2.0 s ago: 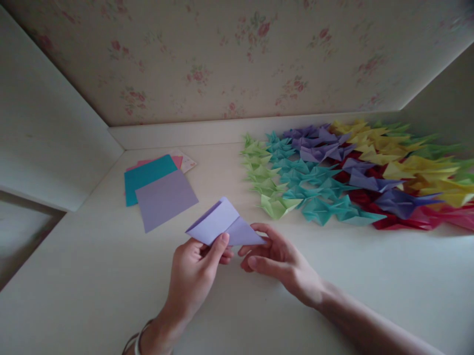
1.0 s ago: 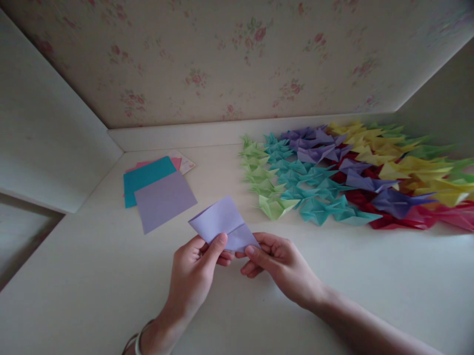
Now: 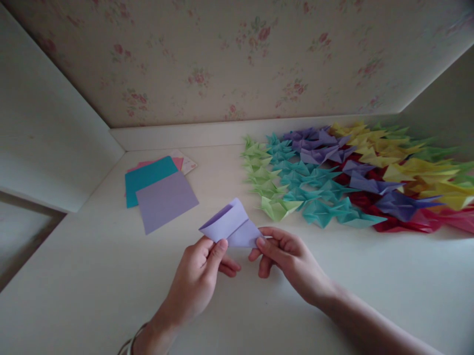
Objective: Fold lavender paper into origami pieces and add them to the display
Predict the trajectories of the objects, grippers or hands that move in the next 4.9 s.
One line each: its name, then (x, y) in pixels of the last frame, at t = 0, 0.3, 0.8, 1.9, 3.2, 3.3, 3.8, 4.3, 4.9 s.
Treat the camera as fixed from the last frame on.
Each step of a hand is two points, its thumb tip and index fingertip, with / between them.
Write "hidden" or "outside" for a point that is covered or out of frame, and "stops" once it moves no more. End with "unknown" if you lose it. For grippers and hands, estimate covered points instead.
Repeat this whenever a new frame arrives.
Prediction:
folded lavender paper: (231, 226) (226, 232) (242, 255) (235, 236) (237, 226) (238, 227) (240, 230) (241, 232) (249, 242)
left hand: (228, 240)/(231, 257) (236, 243)/(233, 261) (249, 259)/(246, 284) (223, 246)/(225, 218) (232, 241)/(235, 237) (232, 241)/(234, 234) (233, 237)/(224, 217) (238, 244)/(240, 243) (246, 254)/(249, 270)
right hand: (255, 237)/(249, 241) (250, 247)/(246, 248) (248, 252)/(248, 277) (248, 272)/(237, 249) (253, 243)/(253, 254) (254, 242)/(255, 256) (257, 240)/(257, 254) (256, 241)/(261, 245) (243, 259)/(249, 236)

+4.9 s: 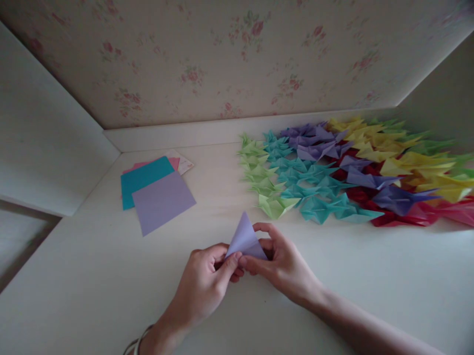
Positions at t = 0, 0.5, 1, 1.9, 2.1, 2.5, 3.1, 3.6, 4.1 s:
folded lavender paper: (246, 241) (226, 228) (242, 246) (250, 230) (250, 233) (249, 233) (239, 254) (250, 237) (250, 235)
left hand: (243, 254)/(246, 269) (224, 234)/(226, 250) (231, 237)/(233, 249) (254, 255)/(254, 269) (253, 255)/(253, 276) (240, 243)/(245, 261) (224, 237)/(221, 259) (238, 243)/(237, 263) (234, 242)/(232, 233)
right hand: (240, 258)/(246, 235) (247, 245)/(249, 240) (264, 228)/(254, 228) (252, 238)/(251, 249) (252, 238)/(252, 250) (251, 240)/(252, 251) (238, 262)/(241, 281) (246, 245)/(247, 260) (245, 244)/(247, 260)

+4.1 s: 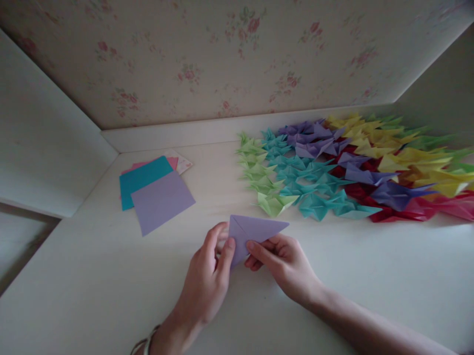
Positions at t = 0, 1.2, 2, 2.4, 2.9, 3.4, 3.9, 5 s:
folded lavender paper: (249, 233) (250, 245) (248, 250) (249, 249) (260, 253) (273, 264) (265, 264) (235, 259)
left hand: (234, 240)/(231, 232) (252, 263)/(247, 235) (251, 263)/(248, 237) (244, 256)/(243, 233) (252, 270)/(247, 237) (246, 265)/(255, 253) (229, 245)/(235, 252) (222, 231)/(228, 234)
right hand: (244, 242)/(247, 257) (247, 251)/(243, 235) (247, 254)/(242, 232) (252, 247)/(246, 227) (252, 249)/(259, 215) (249, 263)/(265, 217) (254, 250)/(261, 215) (254, 263)/(240, 230)

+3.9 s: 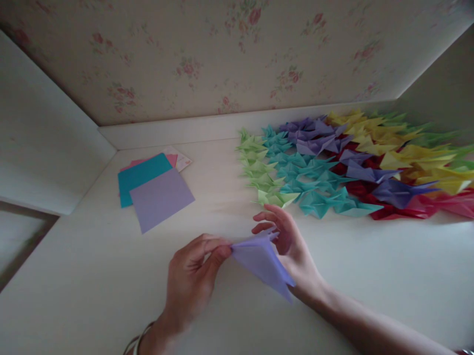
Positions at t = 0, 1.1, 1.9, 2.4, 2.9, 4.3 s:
folded lavender paper: (265, 261) (235, 256) (239, 258) (236, 268) (237, 275) (242, 262)
left hand: (229, 243)/(235, 249) (222, 229)/(228, 231) (231, 233)/(233, 247) (237, 241)/(236, 250) (244, 253)/(244, 253) (246, 273)/(248, 258)
right hand: (254, 248)/(261, 212) (254, 261)/(240, 228) (263, 249)/(239, 248) (253, 268)/(236, 265) (254, 277)/(240, 276) (254, 272)/(245, 263)

